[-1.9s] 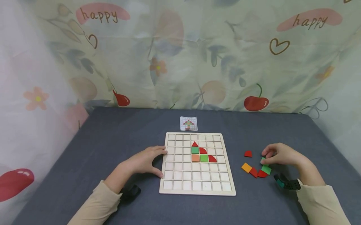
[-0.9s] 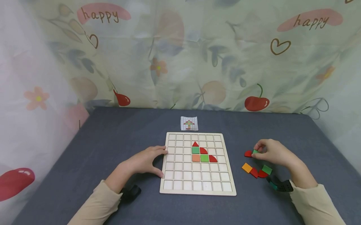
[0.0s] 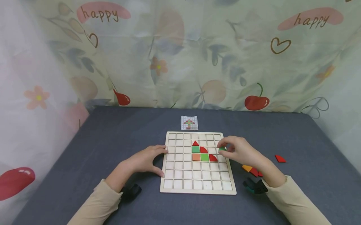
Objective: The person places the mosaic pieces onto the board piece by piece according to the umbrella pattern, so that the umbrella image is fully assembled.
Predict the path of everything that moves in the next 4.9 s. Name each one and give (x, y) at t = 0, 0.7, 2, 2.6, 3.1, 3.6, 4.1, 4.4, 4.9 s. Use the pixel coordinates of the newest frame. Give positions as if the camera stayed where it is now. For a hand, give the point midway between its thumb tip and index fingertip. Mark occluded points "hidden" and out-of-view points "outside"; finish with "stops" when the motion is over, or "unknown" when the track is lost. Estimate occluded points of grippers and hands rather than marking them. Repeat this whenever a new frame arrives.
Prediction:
green square tile: (222, 149) (198, 154) (187, 157) stops
right hand: (217, 150) (196, 154) (187, 156) (187, 156) (188, 153) (213, 145) (236, 144) (240, 147) (242, 151)

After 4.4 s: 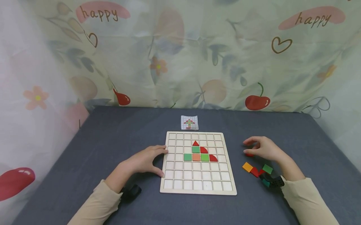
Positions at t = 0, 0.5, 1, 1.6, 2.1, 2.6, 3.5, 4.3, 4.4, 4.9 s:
red quarter-circle tile: (249, 154) (249, 153) (248, 152) (236, 145) (218, 144) (203, 145) (187, 148) stops
right hand: (241, 147) (243, 152) (244, 152) (232, 146) (214, 144) (199, 146) (185, 149) stops

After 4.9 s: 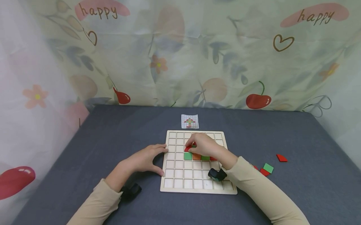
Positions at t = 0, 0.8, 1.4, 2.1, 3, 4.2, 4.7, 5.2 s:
red quarter-circle tile: (282, 159) (282, 159) (282, 159) (280, 156) (245, 145) (181, 154) stops
right hand: (187, 148) (214, 140) (255, 143) (275, 156) (241, 146) (181, 154) stops

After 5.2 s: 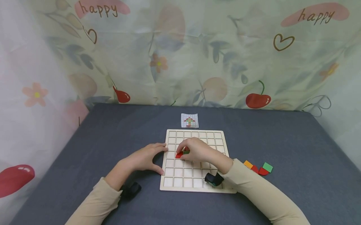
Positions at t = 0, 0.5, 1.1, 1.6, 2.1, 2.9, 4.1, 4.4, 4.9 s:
green square tile: (267, 167) (267, 167) (267, 167) (267, 167) (267, 166) (266, 164) (212, 160) (203, 162) (198, 163)
right hand: (179, 154) (189, 147) (239, 152) (248, 161) (260, 163) (261, 163) (209, 160) (201, 162) (194, 163)

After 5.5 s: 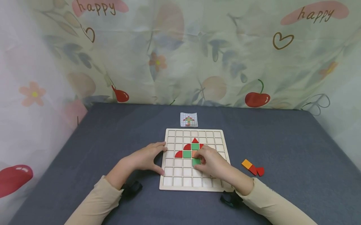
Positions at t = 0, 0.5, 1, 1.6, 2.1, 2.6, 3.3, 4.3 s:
orange square tile: (247, 164) (247, 164) (247, 164) (247, 163) (247, 164) (239, 160) (213, 166) (197, 172)
right hand: (193, 162) (208, 152) (234, 151) (241, 162) (241, 164) (235, 160) (211, 167) (195, 172)

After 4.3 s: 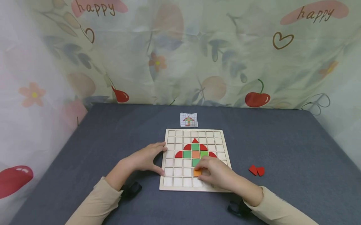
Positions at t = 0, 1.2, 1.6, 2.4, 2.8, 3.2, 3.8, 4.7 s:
red tile: (253, 170) (253, 170) (253, 170) (253, 169) (250, 168) (236, 167) (217, 171) (198, 180)
right hand: (195, 172) (215, 160) (236, 161) (248, 169) (245, 168) (231, 168) (213, 173) (193, 182)

